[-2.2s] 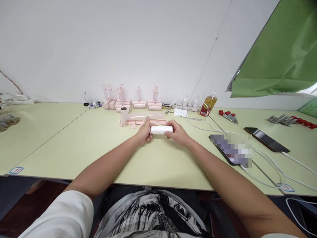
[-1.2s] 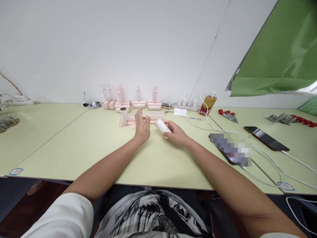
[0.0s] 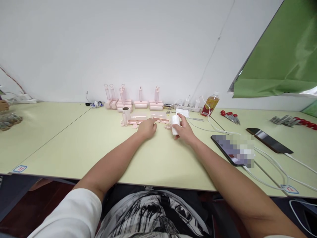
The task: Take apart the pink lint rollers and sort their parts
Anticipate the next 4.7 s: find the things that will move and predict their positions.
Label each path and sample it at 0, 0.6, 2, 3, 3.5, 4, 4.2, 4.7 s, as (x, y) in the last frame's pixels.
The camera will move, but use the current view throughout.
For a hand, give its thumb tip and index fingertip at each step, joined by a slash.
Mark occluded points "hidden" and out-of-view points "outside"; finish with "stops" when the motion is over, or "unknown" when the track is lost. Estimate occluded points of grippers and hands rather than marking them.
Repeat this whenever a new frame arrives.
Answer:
white lint roll with pink end caps: (175, 125) (177, 123) (163, 128) (162, 133) (164, 133) (164, 136) (166, 132) (168, 131)
pink roller frame: (160, 122) (162, 122) (158, 137) (160, 142) (162, 143) (163, 145) (164, 140) (165, 139)
left hand: (155, 125)/(157, 120) (156, 129)/(155, 128) (154, 119)/(159, 119) (159, 123)/(157, 128) (159, 124)/(156, 128) unknown
right hand: (173, 125)/(177, 114) (174, 124)/(179, 112) (157, 134)/(168, 119) (161, 140)/(157, 124) (165, 140)/(155, 128) (165, 143)/(156, 128) (166, 138)/(161, 123) (165, 131)/(163, 121)

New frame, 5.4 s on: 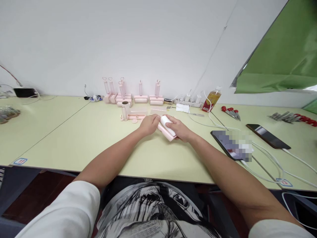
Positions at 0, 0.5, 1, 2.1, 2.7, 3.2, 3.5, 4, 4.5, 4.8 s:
white lint roll with pink end caps: (168, 125) (165, 126) (163, 128) (152, 122) (150, 123) (150, 122) (151, 122) (153, 124) hidden hidden
pink roller frame: (165, 132) (159, 127) (157, 128) (157, 123) (155, 124) (155, 124) (155, 124) (158, 126) hidden hidden
translucent pink handle tube: (177, 124) (177, 124) (177, 124) (177, 124) (168, 126) (164, 126) (164, 126) (166, 127) (168, 130) (166, 126)
left hand: (159, 116)/(159, 123) (152, 110)/(159, 111) (153, 111)/(163, 116) (159, 113)/(157, 117) (156, 118)/(154, 118) (156, 118)/(154, 117) (157, 118)/(155, 117) (159, 121)/(157, 115) (161, 132)/(162, 127) (160, 129)/(157, 129)
right hand: (164, 124)/(161, 116) (164, 126)/(161, 114) (161, 128)/(158, 120) (173, 120)/(172, 121) (168, 129)/(167, 127) (166, 129)/(162, 127) (166, 129)/(161, 127) (165, 129)/(162, 129) (167, 122)/(169, 124) (172, 119)/(171, 116)

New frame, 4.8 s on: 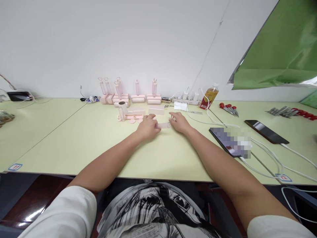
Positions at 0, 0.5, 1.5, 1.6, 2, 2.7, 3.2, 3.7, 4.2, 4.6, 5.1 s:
white lint roll with pink end caps: hidden hidden (133, 126) (134, 126) (133, 126) (133, 126) (134, 126) (134, 126) (135, 124) (134, 124) (139, 110)
pink roller frame: hidden hidden (129, 132) (129, 132) hidden hidden hidden (130, 131) (138, 127) (137, 127) (143, 112)
translucent pink handle tube: (164, 126) (156, 125) (157, 129) (157, 130) (156, 128) (156, 130) (157, 127) (158, 132) (159, 134) (158, 134) (156, 118)
pink heart-loop handle cap: (172, 117) (165, 124) (161, 138) (161, 145) (163, 160) (163, 130) (162, 126) (162, 133) (162, 135) (161, 134) (169, 123)
left hand: (158, 129)/(156, 128) (153, 128)/(148, 129) (154, 131)/(154, 132) (154, 131)/(154, 132) (153, 130)/(153, 131) (155, 131)/(153, 132) (158, 129)/(154, 131) (155, 133)/(154, 134) (154, 135)/(154, 136) (156, 133)/(154, 134) (141, 106)/(139, 102)
right hand: (171, 118)/(169, 115) (164, 123)/(166, 123) (159, 130)/(162, 131) (160, 128)/(162, 129) (156, 172)/(157, 153) (162, 133)/(166, 137) (161, 127)/(165, 128) (159, 134)/(165, 140) (159, 136)/(165, 141) (157, 134)/(166, 141) (165, 122)/(168, 130)

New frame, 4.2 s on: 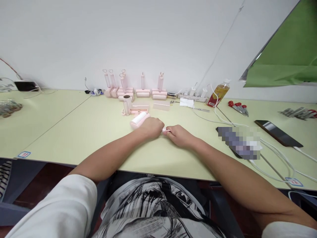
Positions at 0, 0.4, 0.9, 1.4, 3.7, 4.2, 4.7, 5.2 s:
white lint roll with pink end caps: (139, 118) (138, 118) (144, 104) (161, 107) hidden hidden hidden hidden
pink roller frame: (142, 122) (141, 121) (149, 106) (164, 111) (144, 96) stops
translucent pink handle tube: (163, 130) (163, 129) (161, 113) (169, 119) (141, 81) (143, 82) stops
pink heart-loop handle cap: (166, 131) (166, 130) (175, 118) hidden (142, 74) (143, 74) stops
left hand: (158, 130)/(158, 131) (160, 129)/(158, 130) (147, 100)/(144, 96) (165, 97)/(164, 103) (143, 99)/(141, 92) (143, 99)/(143, 90) (151, 89)/(145, 91) (167, 93)/(167, 93)
right hand: (164, 131)/(169, 138) (161, 130)/(170, 137) (170, 117)/(173, 126) (169, 123)/(172, 126) (172, 114)/(166, 120) (165, 124)/(161, 128) (163, 126)/(161, 129) (162, 129)/(160, 130)

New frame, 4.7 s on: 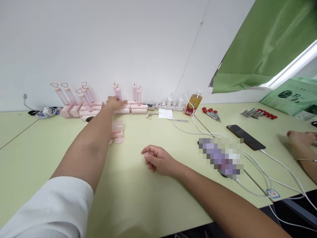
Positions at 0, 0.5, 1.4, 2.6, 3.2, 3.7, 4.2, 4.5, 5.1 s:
white lint roll with cardboard core: (91, 121) (91, 121) (91, 121) (91, 121) (91, 121) (91, 121) (91, 121) (91, 121) (82, 118)
translucent pink handle with loop cap: (90, 135) (90, 135) hidden (91, 134) (107, 135) (130, 135) (118, 134) (118, 137) (116, 139)
pink roller frame: (114, 134) (114, 134) (114, 134) (114, 134) (122, 138) (142, 134) stops
round pink end cap: (110, 141) (110, 141) (110, 141) (110, 141) (116, 141) (120, 144) (125, 147) stops
round pink end cap: (119, 140) (119, 140) (119, 140) (119, 140) (124, 140) (136, 139) (140, 142) (142, 143) (147, 146)
left hand: (126, 103)/(120, 104) (144, 106)/(144, 105) (128, 104)/(127, 100) (101, 139)/(95, 140) (114, 139)/(111, 139) (133, 137)/(129, 139) (125, 138)/(119, 140) (123, 137)/(117, 135) (91, 119)/(83, 115)
right hand: (144, 154)/(142, 156) (142, 157)/(142, 157) (142, 160)/(142, 159) (142, 159)/(143, 156) (143, 156)/(143, 154) (148, 145)/(145, 137) (134, 152)/(131, 141) (141, 147)/(138, 143) (147, 149)/(143, 144)

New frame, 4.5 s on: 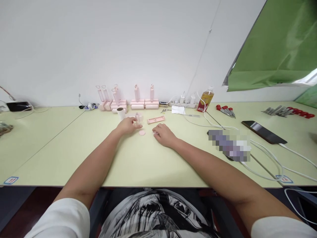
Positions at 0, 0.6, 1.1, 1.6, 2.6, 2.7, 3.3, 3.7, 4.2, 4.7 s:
white lint roll with cardboard core: (121, 114) (114, 109) (154, 132) (157, 133) (152, 129) (152, 129) (138, 123) (136, 123) (131, 121) (131, 120)
round pink end cap: (156, 130) (160, 133) (161, 129) (162, 126) (156, 123) (156, 123) (130, 115) (128, 115) (123, 113) (122, 114)
left hand: (142, 124)/(136, 123) (120, 109)/(114, 107) (157, 137)/(157, 131) (163, 137)/(161, 127) (158, 132)/(155, 123) (157, 132)/(154, 123) (135, 114)/(131, 114) (131, 113)/(127, 115) (126, 111)/(124, 114) (126, 111)/(124, 113)
right hand: (155, 134)/(152, 131) (160, 135)/(157, 131) (160, 126)/(156, 123) (164, 126)/(157, 119) (166, 129)/(168, 111) (167, 128)/(171, 109) (148, 145)/(144, 131) (146, 146)/(143, 134) (143, 148)/(140, 135) (148, 138)/(146, 132)

